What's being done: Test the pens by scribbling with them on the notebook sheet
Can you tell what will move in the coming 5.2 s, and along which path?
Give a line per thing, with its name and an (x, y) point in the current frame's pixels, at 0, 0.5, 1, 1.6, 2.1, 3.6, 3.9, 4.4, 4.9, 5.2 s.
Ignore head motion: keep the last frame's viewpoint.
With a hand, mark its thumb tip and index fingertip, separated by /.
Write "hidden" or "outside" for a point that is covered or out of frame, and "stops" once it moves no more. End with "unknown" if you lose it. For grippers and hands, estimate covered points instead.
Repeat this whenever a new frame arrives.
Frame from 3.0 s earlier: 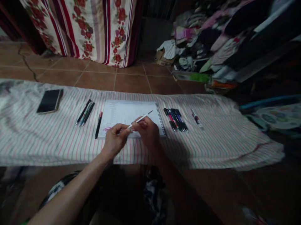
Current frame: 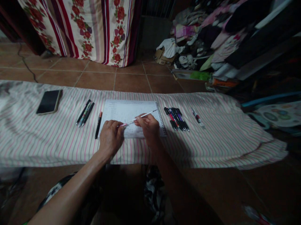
white pen refill with dark tip: (144, 116) (142, 116) (141, 117) (137, 118) (134, 118) (136, 120) stops
pink pen barrel: (123, 125) (124, 125) (125, 126) (127, 126) (127, 125) (129, 128) (129, 129) (126, 134) stops
left hand: (124, 126)/(124, 126) (124, 126)/(124, 126) (125, 126)/(126, 127) (127, 127)/(128, 128) (129, 125)/(128, 124) (131, 125)/(130, 127) (132, 127)/(131, 130) (131, 127)/(134, 130) stops
right hand: (137, 116)/(139, 117) (136, 117)/(138, 118) (134, 118)/(136, 118) (131, 122)/(131, 122) (129, 120)/(128, 119) (139, 115)/(135, 116) (139, 116)/(134, 119) (138, 114)/(137, 117) (138, 115)/(135, 116) (138, 116)/(134, 118)

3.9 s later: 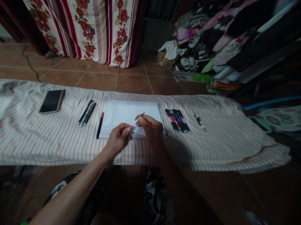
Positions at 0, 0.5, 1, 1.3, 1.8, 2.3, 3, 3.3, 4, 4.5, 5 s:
white pen refill with dark tip: (137, 121) (137, 121) (137, 121) (137, 121) (135, 121) (136, 121) (136, 121) (135, 122) (134, 122) (129, 118) (129, 118)
pink pen barrel: (131, 129) (128, 135) (127, 135) (127, 135) (126, 135) (126, 135) (127, 134) (127, 134) (128, 129) (124, 128) (124, 127)
left hand: (133, 128)/(133, 131) (133, 128)/(135, 131) (132, 128)/(135, 131) (132, 128)/(134, 133) (131, 127)/(133, 132) (132, 127)/(134, 132) (133, 128)/(135, 131) (132, 127)/(135, 133) (134, 127)/(135, 128) (130, 122)/(131, 127) (128, 123)/(130, 128)
right hand: (140, 117)/(136, 120) (139, 115)/(138, 118) (140, 116)/(137, 117) (139, 117)/(135, 119) (137, 119)/(133, 120) (138, 118)/(135, 120) (137, 118)/(135, 123) (137, 119)/(134, 122) (136, 120)/(131, 122) (146, 116)/(144, 112) (149, 119)/(150, 115)

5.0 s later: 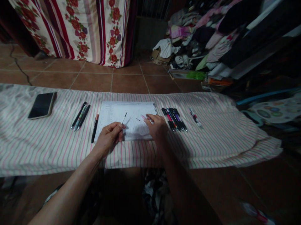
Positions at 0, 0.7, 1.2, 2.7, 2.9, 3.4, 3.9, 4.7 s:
white pen refill with dark tip: (124, 119) (125, 121) (127, 121) stops
small pen spring: (138, 119) (138, 119) (138, 119) (134, 115) (133, 117) stops
left hand: (123, 124)/(126, 129) (125, 126)/(127, 131) (126, 127)/(128, 131) stops
right hand: (145, 119)/(146, 115) (146, 119)/(146, 115) (138, 120)/(138, 119) (139, 112)/(138, 113) (138, 114)/(136, 114) (137, 115)/(135, 115) (133, 118)/(131, 119) (141, 114)/(140, 111)

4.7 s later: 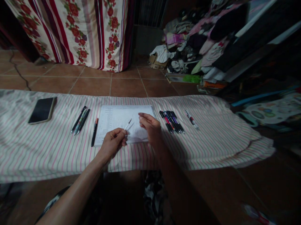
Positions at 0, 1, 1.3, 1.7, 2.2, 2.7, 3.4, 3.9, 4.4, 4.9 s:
pink pen barrel: hidden hidden hidden hidden hidden (126, 132) (125, 132) (126, 133) (125, 139) outside
light pink pen grip section: hidden (143, 115) (141, 115) (141, 115) (138, 116) (131, 121) (131, 124) (133, 124) (134, 130) outside
left hand: (127, 131)/(128, 135) (129, 132)/(129, 136) (130, 133)/(130, 137) (130, 133)/(130, 137) (130, 133)/(130, 137) (130, 132)/(129, 136) (128, 134)/(130, 128) (128, 134)/(129, 128) (130, 142)/(133, 135) unknown
right hand: (140, 117)/(139, 115) (143, 115)/(141, 113) (141, 115)/(140, 115) (140, 115)/(139, 114) (137, 117)/(136, 116) (129, 125)/(128, 121) (127, 128)/(129, 127) (125, 126)/(130, 129) (125, 133)/(131, 137) unknown

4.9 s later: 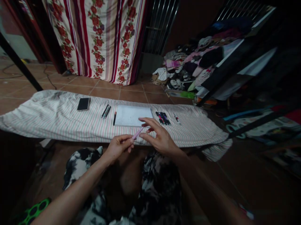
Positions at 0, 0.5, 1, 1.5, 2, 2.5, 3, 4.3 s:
pink pen barrel: (131, 141) (124, 177) (127, 186) (135, 185) (133, 186) (130, 185) (131, 184) (132, 182)
light pink pen grip section: (137, 134) (131, 172) (135, 178) (142, 177) (137, 178) (138, 171) (138, 172) (139, 165)
left hand: (135, 140)/(137, 139) (129, 181)/(133, 152) (132, 191)/(133, 161) (137, 190)/(141, 176) (138, 192)/(140, 172) (136, 191)/(138, 175) (136, 192)/(137, 170) (140, 191)/(134, 178)
right hand: (140, 134)/(139, 122) (136, 172)/(132, 171) (137, 179)/(132, 176) (134, 172)/(149, 181) (141, 173)/(140, 175) (141, 175)/(139, 173) (135, 168)/(141, 173) (132, 177)/(137, 167)

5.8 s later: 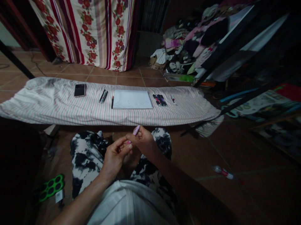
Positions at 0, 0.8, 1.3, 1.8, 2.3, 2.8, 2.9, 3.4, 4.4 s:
pink pen barrel: (129, 143) (127, 144) (128, 147) (124, 151) (125, 152) (124, 153) (123, 152) (125, 149) (125, 148)
light pink pen grip section: (136, 131) (132, 136) (133, 138) (135, 141) (135, 143) (133, 143) (132, 143) (131, 141) (131, 139)
left hand: (134, 144)/(133, 140) (132, 144)/(130, 141) (133, 147)/(132, 140) (132, 148)/(133, 141) (132, 150)/(134, 141) (132, 149)/(135, 141) stops
right hand: (127, 136)/(133, 136) (136, 130)/(134, 127) (137, 133)/(136, 132) (140, 133)/(141, 136) (138, 133)/(142, 141) (133, 133)/(145, 144) (132, 133)/(141, 143) (135, 135)/(132, 137) (135, 135)/(131, 129)

